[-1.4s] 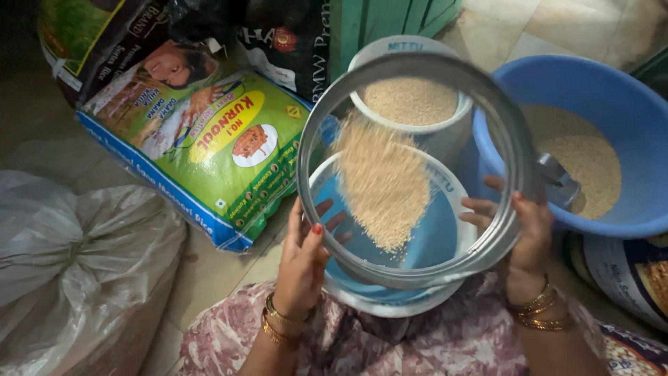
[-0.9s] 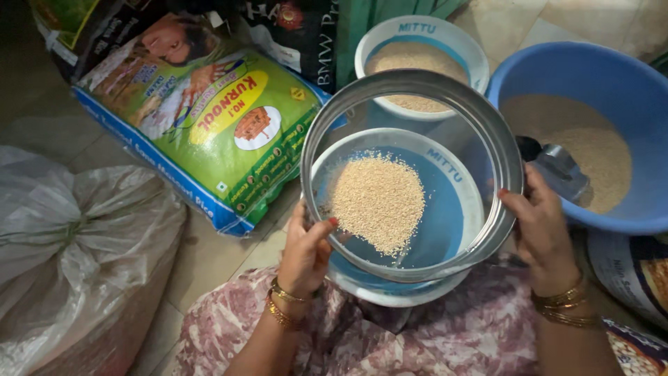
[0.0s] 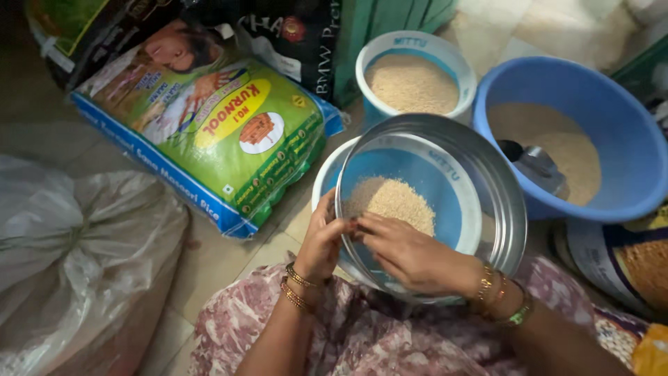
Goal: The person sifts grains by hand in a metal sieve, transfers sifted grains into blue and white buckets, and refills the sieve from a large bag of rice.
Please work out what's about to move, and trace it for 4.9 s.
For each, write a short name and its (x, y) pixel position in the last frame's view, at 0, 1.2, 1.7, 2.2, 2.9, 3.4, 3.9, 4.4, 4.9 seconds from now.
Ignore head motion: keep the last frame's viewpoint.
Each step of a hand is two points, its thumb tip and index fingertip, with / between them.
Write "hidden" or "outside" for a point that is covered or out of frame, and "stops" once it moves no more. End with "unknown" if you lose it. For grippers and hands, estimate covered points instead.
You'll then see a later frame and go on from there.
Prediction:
right hand: (377, 259)/(359, 235) (453, 199)/(443, 183) (455, 179)/(437, 162) (398, 200)/(387, 187) (452, 170)/(440, 161) (424, 232)/(403, 215) (412, 202)/(401, 188) (429, 201)/(412, 196) (456, 214)/(439, 208)

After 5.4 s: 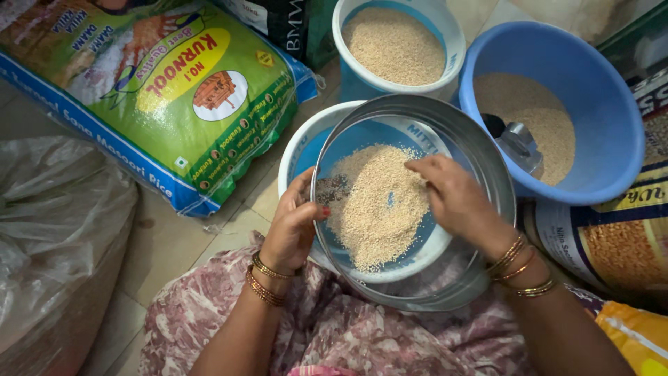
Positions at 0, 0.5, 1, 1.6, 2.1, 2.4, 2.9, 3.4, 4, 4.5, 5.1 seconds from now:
right hand: (429, 185)/(408, 165) (393, 161)/(381, 145) (350, 253)/(346, 239) (450, 151)/(435, 137) (408, 183)/(398, 167) (431, 168)/(419, 147) (403, 189)/(381, 168) (362, 229)/(339, 208) (398, 163)/(386, 150) (437, 185)/(405, 168) (417, 186)/(397, 160)

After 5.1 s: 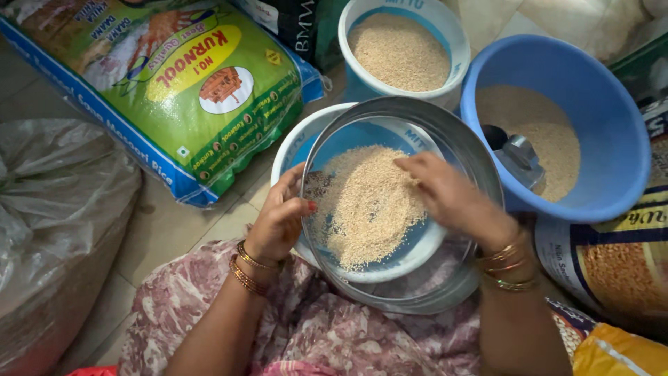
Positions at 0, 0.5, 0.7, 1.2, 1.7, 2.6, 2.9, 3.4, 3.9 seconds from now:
right hand: (414, 189)/(395, 163) (440, 227)/(416, 229) (424, 205)/(393, 200) (417, 230)/(394, 222) (397, 235)/(373, 230) (394, 211)/(374, 195) (422, 233)/(392, 229) (410, 184)/(398, 166) (402, 200)/(374, 177)

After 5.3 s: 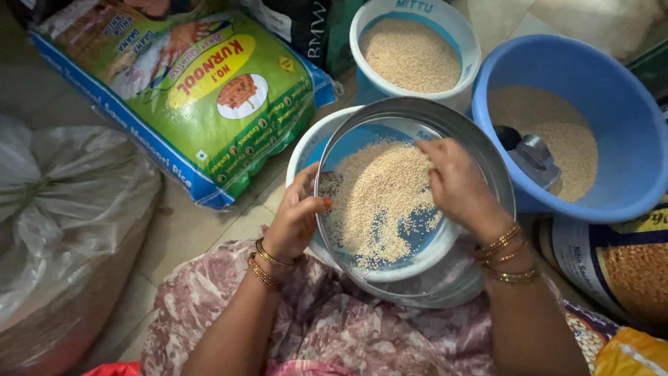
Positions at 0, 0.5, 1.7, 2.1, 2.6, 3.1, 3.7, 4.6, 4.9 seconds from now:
round metal sieve: (414, 202) (416, 202) (409, 202) (414, 203) (390, 143) (402, 130) (517, 2) outside outside
left hand: (323, 200)/(326, 164) (326, 201)/(330, 164) (323, 200)/(329, 163) (319, 202)/(326, 165) (295, 209)/(293, 164) (305, 202)/(301, 151) (304, 193)/(294, 138) (289, 173)/(293, 153) (294, 172)/(295, 157)
right hand: (430, 168)/(416, 143) (400, 189)/(377, 168) (424, 174)/(410, 170) (486, 151)/(474, 135) (512, 158)/(525, 99) (510, 159)/(498, 105) (554, 99)/(621, 41) (485, 81)/(565, 17) (523, 88)/(647, 46)

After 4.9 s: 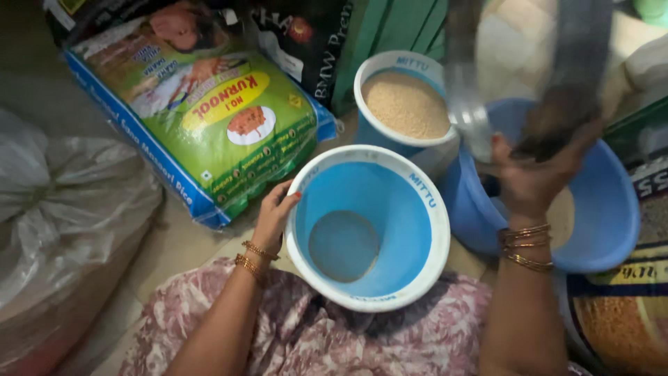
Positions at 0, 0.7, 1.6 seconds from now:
round metal sieve: (527, 68) (385, 206) (370, 222)
left hand: (297, 198)/(299, 185) (274, 195)/(290, 180) (285, 195)/(285, 170)
right hand: (501, 143)/(592, 119) (474, 177)/(460, 169) (457, 156)/(466, 140)

